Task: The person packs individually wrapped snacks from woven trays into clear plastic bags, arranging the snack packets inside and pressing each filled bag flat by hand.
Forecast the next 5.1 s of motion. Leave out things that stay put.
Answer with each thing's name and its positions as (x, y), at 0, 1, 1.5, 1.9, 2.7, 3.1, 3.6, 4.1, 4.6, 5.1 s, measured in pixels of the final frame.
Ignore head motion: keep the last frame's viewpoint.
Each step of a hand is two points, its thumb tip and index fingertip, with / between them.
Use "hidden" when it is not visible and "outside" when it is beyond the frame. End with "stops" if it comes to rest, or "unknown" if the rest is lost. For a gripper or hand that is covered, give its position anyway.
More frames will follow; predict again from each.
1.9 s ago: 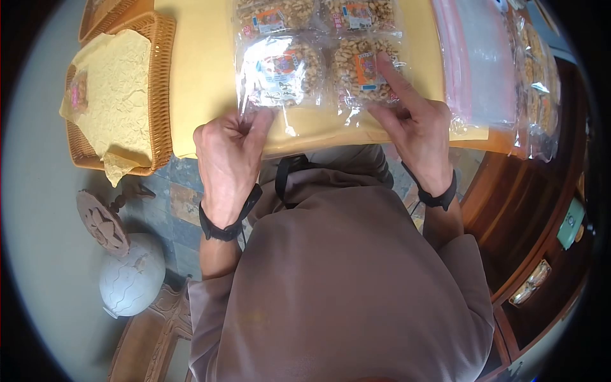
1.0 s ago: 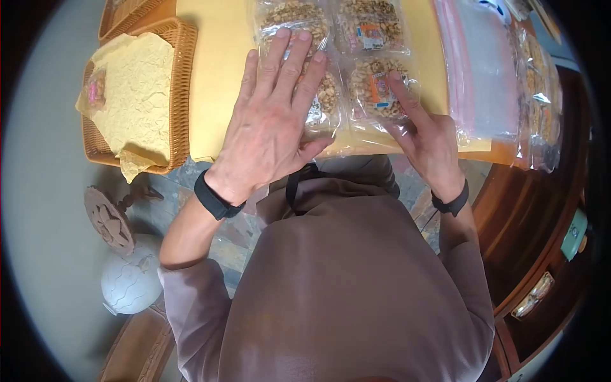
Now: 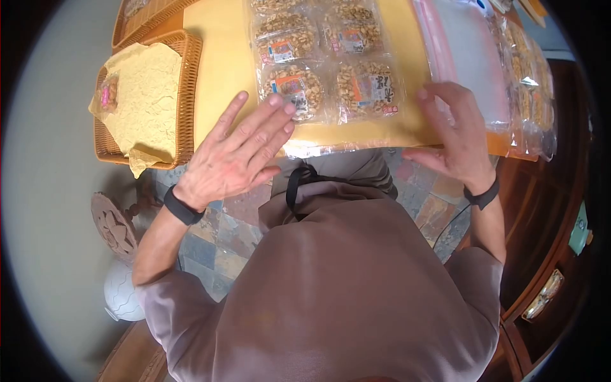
left hand: (279, 173)/(290, 124) (270, 156)/(272, 149) (264, 155)/(268, 146) (287, 148)/(293, 124) (292, 133)/(294, 126) (281, 136)/(281, 97) (277, 141)/(289, 110) (283, 140)/(284, 139) (268, 141)/(270, 137) (273, 144)/(277, 144)
right hand: (412, 145)/(415, 88) (410, 129)/(401, 116) (413, 135)/(405, 120) (406, 134)/(402, 122) (393, 129)/(382, 112) (382, 124)/(386, 79) (404, 118)/(380, 93) (402, 113)/(389, 100) (410, 112)/(412, 117) (416, 119)/(405, 117)

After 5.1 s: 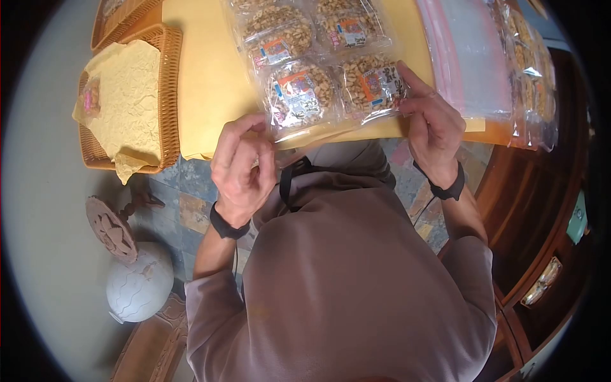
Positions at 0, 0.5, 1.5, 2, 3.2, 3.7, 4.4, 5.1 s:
clear bag filled with round snack packets: (319, 44) (319, 45) (320, 43) (319, 41) (327, 68) (339, 93) (339, 95) (518, 75)
left hand: (263, 139)/(267, 140) (279, 141)/(284, 133) (301, 156)/(307, 121) (320, 142)/(340, 116) (311, 173)/(324, 165) (330, 208)/(320, 216) (350, 219)/(350, 219) (521, 210)/(522, 207)
right hand: (417, 108)/(406, 106) (417, 109)/(404, 106) (404, 114)/(398, 108) (423, 132)/(400, 111) (410, 156)/(410, 121) (416, 96)/(387, 75) (427, 86)/(369, 66) (546, 113)/(519, 86)

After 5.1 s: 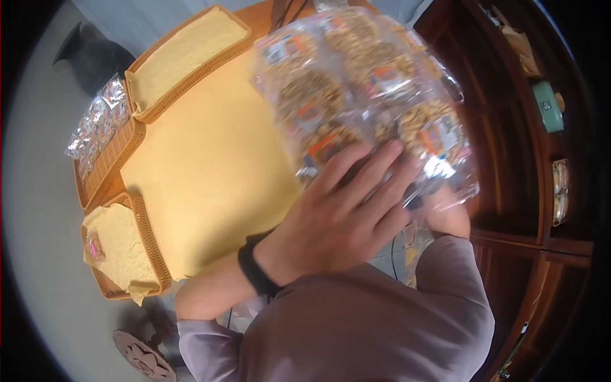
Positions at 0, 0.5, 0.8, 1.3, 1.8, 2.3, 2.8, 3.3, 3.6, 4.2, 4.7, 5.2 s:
clear bag filled with round snack packets: (348, 94) (416, 39) (412, 44) (394, 40) stops
left hand: (387, 204)/(383, 203) (456, 89)/(461, 79) (453, 90)/(455, 79) (448, 90)/(445, 81) (422, 101)/(402, 55) (404, 122)/(385, 74) (309, 290)/(313, 283) (254, 325)/(254, 322) outside/(236, 379) (238, 363)/(233, 352) (154, 271)/(158, 288) (171, 289)/(176, 303)
right hand: (406, 88)/(364, 96) (430, 26)/(399, 37) (449, 27)/(426, 38) (434, 39)/(427, 34) (451, 46)/(440, 47) (462, 51)/(451, 50) (410, 132)/(432, 101) (177, 205)/(152, 172) (176, 198)/(167, 172) (180, 189)/(173, 181) (177, 186)/(174, 180) (177, 182)/(173, 175)

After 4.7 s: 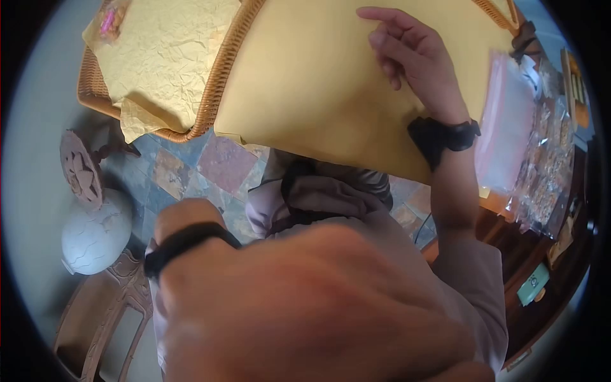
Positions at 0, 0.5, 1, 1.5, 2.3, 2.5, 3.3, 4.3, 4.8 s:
left hand: (457, 268)/(383, 276) (439, 303)/(378, 302) (427, 320)/(366, 307) (404, 337)/(352, 313) outside/(341, 371) outside/(367, 366) (456, 24)/(452, 10) (536, 100)/(545, 112) unknown
right hand: (372, 37)/(359, 21) (378, 34)/(366, 17) (377, 33)/(365, 17) (374, 33)/(365, 18) (376, 30)/(364, 14) (371, 38)/(357, 21) (362, 40)/(352, 29) (344, 20)/(329, 9) (428, 7)/outside

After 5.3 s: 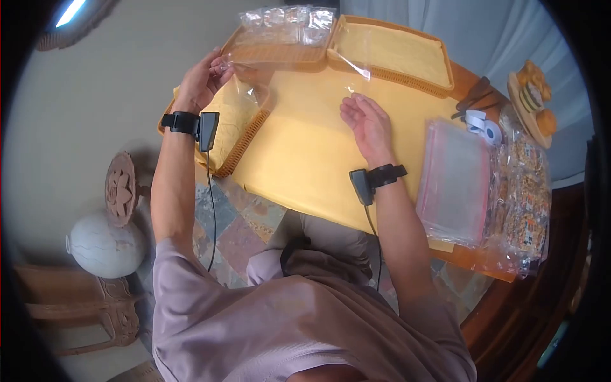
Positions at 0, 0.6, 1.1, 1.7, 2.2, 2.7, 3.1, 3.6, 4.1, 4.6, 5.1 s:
empty clear plastic bag: (296, 81) (319, 121) (334, 149) (350, 152) (362, 138) (357, 140) (352, 131) (369, 149) (337, 148) (341, 132) (340, 129)
left hand: (221, 52)/(230, 57) (291, 125)/(284, 114) (304, 151)/(308, 144) (322, 144)/(326, 142) (336, 136)/(341, 135) (337, 131)/(339, 130) (335, 126)/(334, 124) (328, 148)/(328, 144) (304, 136)/(308, 132) (322, 165)/(330, 159) (332, 183)/(339, 176)
right hand: (359, 97)/(353, 96) (350, 106)/(348, 100) (362, 170)/(360, 164) unknown

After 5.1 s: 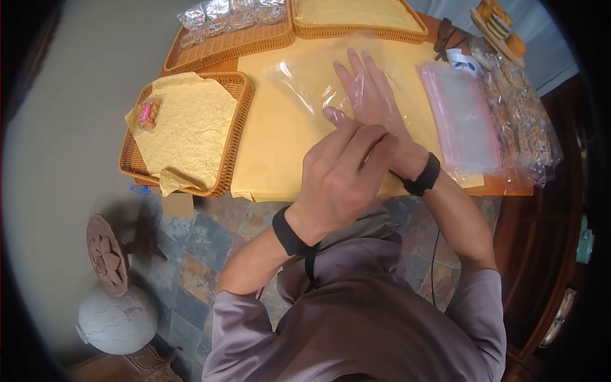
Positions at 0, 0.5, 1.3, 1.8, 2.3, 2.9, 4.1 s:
left hand: (377, 151)/(390, 139) (345, 127)/(358, 113) (296, 152)/(283, 125) (295, 152)/(287, 140) (295, 155)/(289, 142) (293, 155)/(288, 142) (301, 160)/(292, 144)
right hand: (336, 133)/(339, 84) (341, 159)/(336, 120) (559, 310)/(513, 298) (533, 315)/(481, 315) (531, 307)/(486, 311) (533, 292)/(488, 301) (483, 123)/(470, 172)

